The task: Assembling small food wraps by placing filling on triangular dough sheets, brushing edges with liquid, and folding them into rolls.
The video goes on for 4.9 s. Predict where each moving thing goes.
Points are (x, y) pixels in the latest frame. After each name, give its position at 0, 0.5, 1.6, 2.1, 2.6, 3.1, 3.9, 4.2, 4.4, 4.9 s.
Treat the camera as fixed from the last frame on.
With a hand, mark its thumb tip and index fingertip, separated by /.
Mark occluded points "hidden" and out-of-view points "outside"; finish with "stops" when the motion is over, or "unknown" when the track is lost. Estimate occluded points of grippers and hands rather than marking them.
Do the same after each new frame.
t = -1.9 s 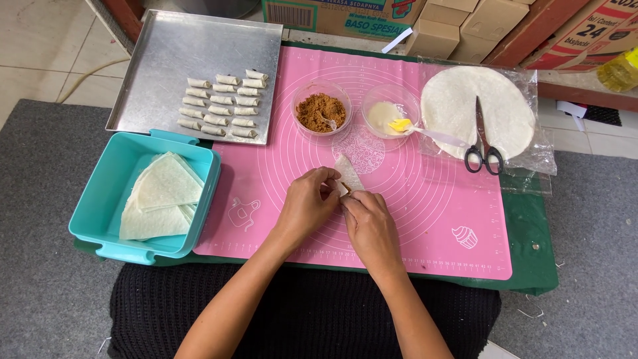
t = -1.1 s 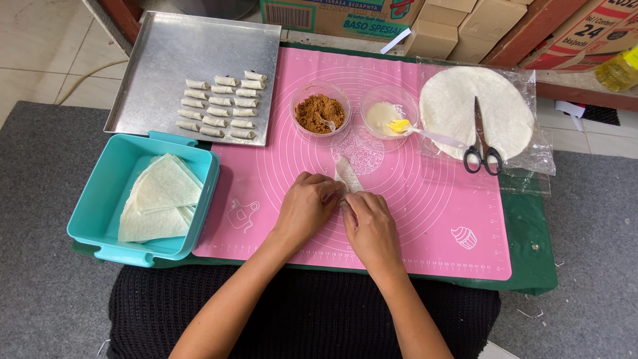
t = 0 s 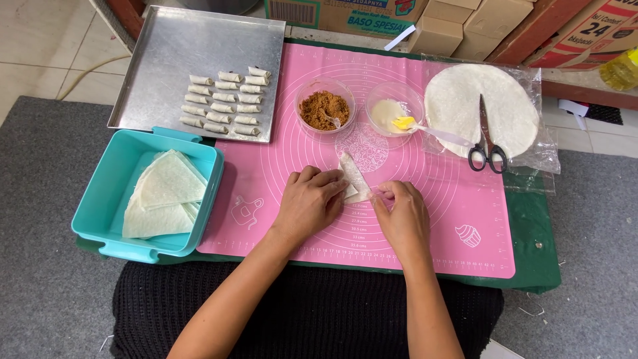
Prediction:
right hand: (375, 200)/(381, 194) (369, 200)/(373, 199) (353, 202)/(350, 187) (353, 206)/(347, 199) (354, 209)/(347, 202) (357, 190)/(353, 179) (360, 190)/(354, 178) (360, 197)/(351, 192) (353, 204)/(350, 200) (356, 204)/(354, 201)

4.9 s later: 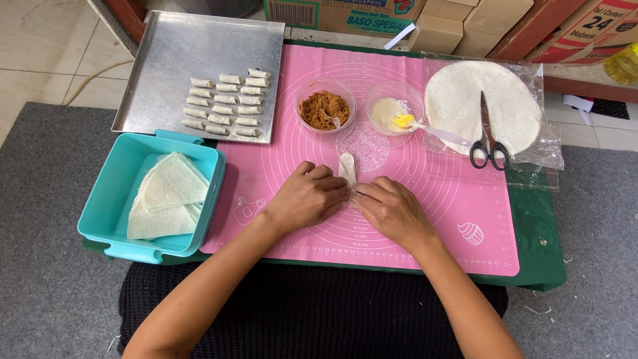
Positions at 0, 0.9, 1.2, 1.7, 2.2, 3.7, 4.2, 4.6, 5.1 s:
left hand: (342, 202)/(347, 193) (344, 194)/(345, 190) (343, 190)/(342, 185) (344, 195)/(345, 187) (341, 191)/(343, 186) (340, 190)/(343, 181) (340, 189)/(343, 182) (340, 188)/(343, 178) (343, 182)/(342, 177)
right hand: (358, 202)/(355, 199) (361, 192)/(357, 192) (360, 190)/(358, 187) (357, 195)/(356, 192) (357, 189)/(358, 189) (354, 191)/(357, 192) (357, 190)/(360, 190) (358, 187)/(360, 189) (354, 185)/(356, 183)

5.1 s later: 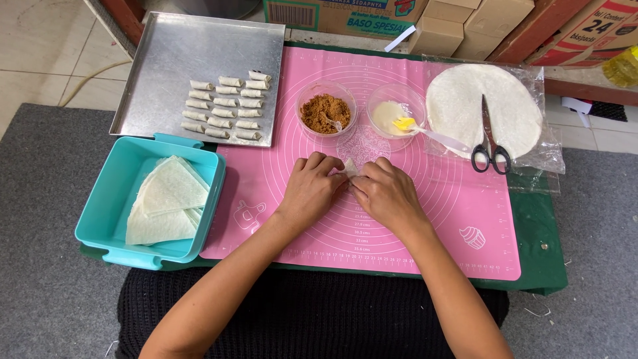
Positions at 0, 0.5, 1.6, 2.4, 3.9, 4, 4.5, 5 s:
left hand: (344, 184)/(343, 179) (341, 188)/(343, 180) (344, 190)/(343, 183) (345, 184)/(344, 178) (349, 178)/(349, 174) (349, 175)/(349, 172) stops
right hand: (355, 188)/(357, 186) (355, 187)/(361, 189) (356, 192)/(365, 192) (356, 188)/(360, 184) (360, 181)/(364, 182) (361, 179)/(366, 180) (362, 177)/(361, 173) (358, 179)/(366, 178)

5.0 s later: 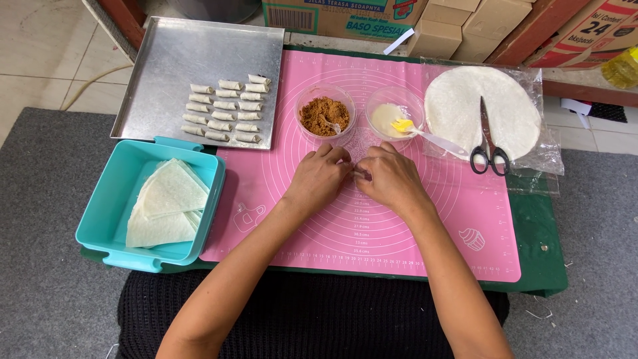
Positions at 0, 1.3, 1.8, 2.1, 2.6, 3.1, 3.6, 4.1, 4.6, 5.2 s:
filled dough wrapper roll: (356, 170) (206, 98) (170, 124) stops
triangular dough sheet: (175, 189) (175, 189) (175, 189) (175, 189) (175, 189) (167, 200) (160, 198) (233, 180) (344, 163) (349, 179)
left hand: (346, 173)/(348, 170) (194, 101)/(200, 96) (153, 125)/(160, 117) (154, 129)/(160, 123) (133, 137)/(142, 145) (139, 198)/(148, 199) (134, 193)/(138, 184) (225, 173)/(232, 167) (327, 171)/(332, 164) (345, 172)/(357, 164)
right hand: (358, 181)/(365, 180) (210, 117)/(222, 115) (173, 126)/(182, 128) (172, 127)/(181, 129) (153, 148)/(158, 150) (172, 191)/(157, 188) (175, 184)/(167, 184) (253, 169)/(243, 144) (362, 172)/(360, 164) (342, 199)/(341, 206)

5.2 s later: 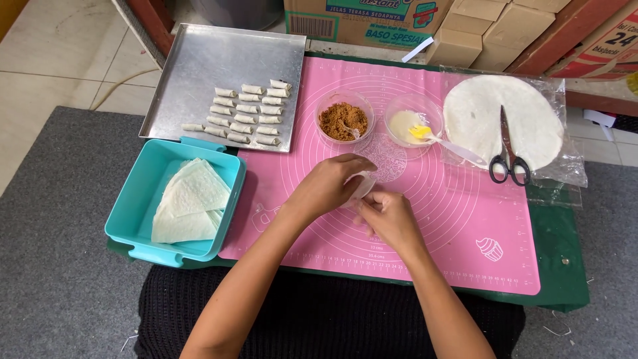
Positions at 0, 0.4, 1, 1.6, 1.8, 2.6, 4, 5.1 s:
small clear plastic spoon: (353, 132) (353, 132) (353, 132) (351, 132) (349, 127) (354, 138) (352, 140) (367, 136)
left hand: (359, 178)/(371, 171) (345, 193)/(345, 181) (343, 186)/(345, 179) (319, 132)/(313, 124) (318, 133)/(316, 128) (320, 134)/(319, 132) (321, 133)/(319, 130) (321, 131)/(314, 134)
right hand: (355, 205)/(354, 212) (383, 205)/(385, 203) (381, 201)/(385, 199) (353, 137)/(360, 136) (356, 131)/(359, 135) (361, 141)/(362, 144) (364, 143)/(361, 141) (388, 138)/(380, 145)

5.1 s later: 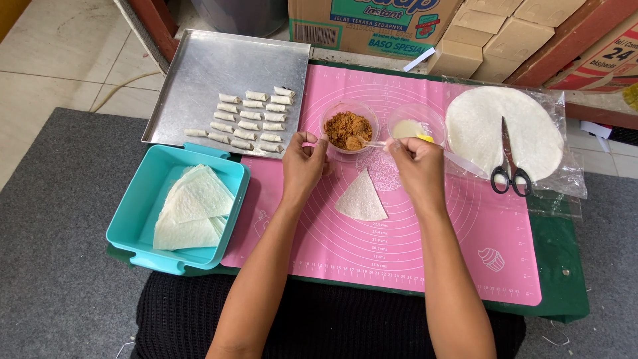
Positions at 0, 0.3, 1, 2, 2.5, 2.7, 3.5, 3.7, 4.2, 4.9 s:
small clear plastic spoon: (371, 144) (385, 183) (383, 198) (384, 213) (378, 208) (371, 207) (391, 210) (387, 219) (388, 214) (388, 226)
left hand: (325, 138)/(317, 141) (348, 163)/(347, 165) (345, 198)/(349, 192) stops
right hand: (391, 146)/(383, 153) (401, 180)/(395, 192) (396, 200)/(394, 202) (402, 215)/(397, 216) (393, 210)/(388, 211) (386, 211)/(383, 212) (408, 214)/(403, 215) (405, 218)/(400, 221) (407, 215)/(402, 217) (404, 222)/(402, 230)

